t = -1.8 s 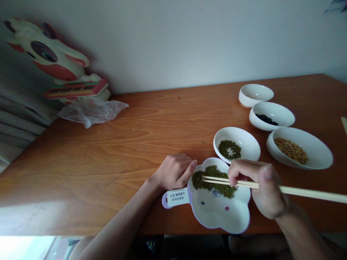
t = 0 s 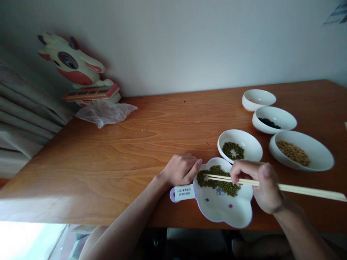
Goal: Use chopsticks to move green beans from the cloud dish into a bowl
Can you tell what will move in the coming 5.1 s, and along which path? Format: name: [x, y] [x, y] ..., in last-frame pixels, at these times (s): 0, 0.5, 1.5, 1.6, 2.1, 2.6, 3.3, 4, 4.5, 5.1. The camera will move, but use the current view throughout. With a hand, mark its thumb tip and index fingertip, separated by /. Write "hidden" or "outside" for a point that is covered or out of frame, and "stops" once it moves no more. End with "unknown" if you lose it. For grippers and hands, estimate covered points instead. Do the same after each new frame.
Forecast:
pair of wooden chopsticks: [277, 186] [277, 186] [300, 184] [291, 175] [299, 170] [256, 188] [330, 179] [309, 193] [316, 200] [312, 190]
right hand: [261, 168]/[238, 188] [258, 165]/[238, 189] [253, 190]/[253, 190] [255, 178]/[256, 189] [273, 160]/[254, 182] [227, 185]/[232, 201] [280, 166]/[277, 183] [257, 174]/[264, 192] [264, 176]/[260, 196] [265, 168]/[257, 187]

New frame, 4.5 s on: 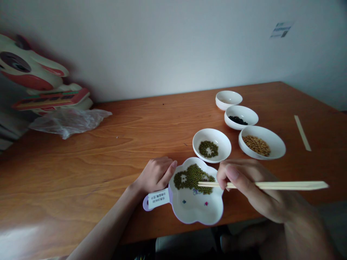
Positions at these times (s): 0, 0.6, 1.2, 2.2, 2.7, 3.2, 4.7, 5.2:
pair of wooden chopsticks: [264, 186] [261, 177] [268, 178] [256, 180] [249, 180] [254, 177] [248, 174] [271, 158]
right hand: [224, 170]/[225, 190] [225, 163]/[223, 181] [233, 165]/[229, 184] [227, 166]/[219, 183] [222, 165]/[216, 184] [229, 165]/[219, 184] [222, 160]/[215, 179] [294, 139]/[246, 154]

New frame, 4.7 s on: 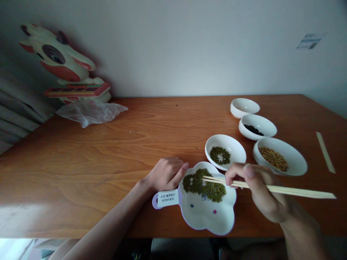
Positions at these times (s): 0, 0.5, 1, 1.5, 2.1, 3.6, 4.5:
pair of wooden chopsticks: [269, 188] [297, 175] [278, 191] [264, 189] [293, 187] [272, 187] [275, 188]
right hand: [240, 170]/[229, 188] [328, 158]/[266, 167] [248, 170]/[236, 190] [236, 169]/[230, 187] [303, 168]/[251, 182] [247, 170]/[232, 186] [246, 167]/[233, 182]

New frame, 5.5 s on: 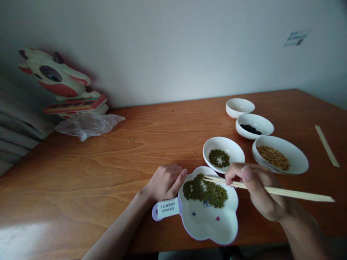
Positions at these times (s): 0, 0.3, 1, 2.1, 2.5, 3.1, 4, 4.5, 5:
pair of wooden chopsticks: [268, 191] [281, 193] [274, 192] [264, 184] [286, 188] [337, 189] [273, 189] [271, 191] [274, 194]
right hand: [240, 172]/[230, 187] [268, 174]/[240, 192] [247, 171]/[229, 189] [241, 165]/[229, 188] [281, 165]/[244, 188] [327, 156]/[264, 179] [249, 172]/[242, 198] [249, 175]/[240, 198] [251, 176]/[241, 201]

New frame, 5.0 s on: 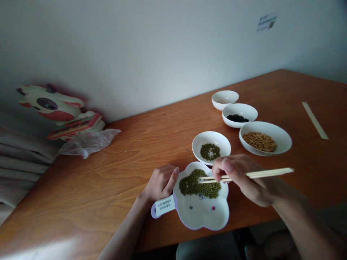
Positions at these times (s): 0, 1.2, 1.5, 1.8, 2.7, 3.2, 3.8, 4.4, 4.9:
pair of wooden chopsticks: [247, 176] [245, 172] [245, 173] [273, 170] [254, 172] [256, 175] [269, 172] [286, 173] [248, 174]
right hand: [223, 163]/[224, 187] [221, 160]/[223, 183] [220, 161]/[221, 184] [251, 154]/[229, 178] [227, 161]/[229, 184] [228, 162]/[229, 185] [244, 158]/[230, 182] [258, 154]/[237, 180] [226, 161]/[227, 184]

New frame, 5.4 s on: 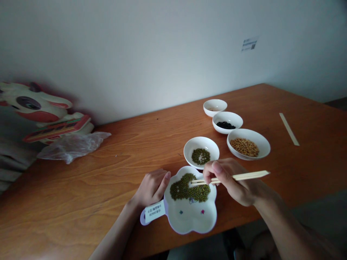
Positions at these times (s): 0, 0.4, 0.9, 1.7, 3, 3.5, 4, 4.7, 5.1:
pair of wooden chopsticks: [231, 178] [229, 178] [265, 163] [229, 178] [243, 164] [234, 177] [227, 178] [230, 179] [235, 177]
right hand: [211, 167]/[213, 188] [209, 167]/[211, 188] [285, 139]/[235, 164] [210, 167]/[209, 190] [274, 141]/[234, 166] [223, 162]/[213, 188] [208, 165]/[207, 189] [210, 168]/[209, 189] [216, 164]/[211, 186]

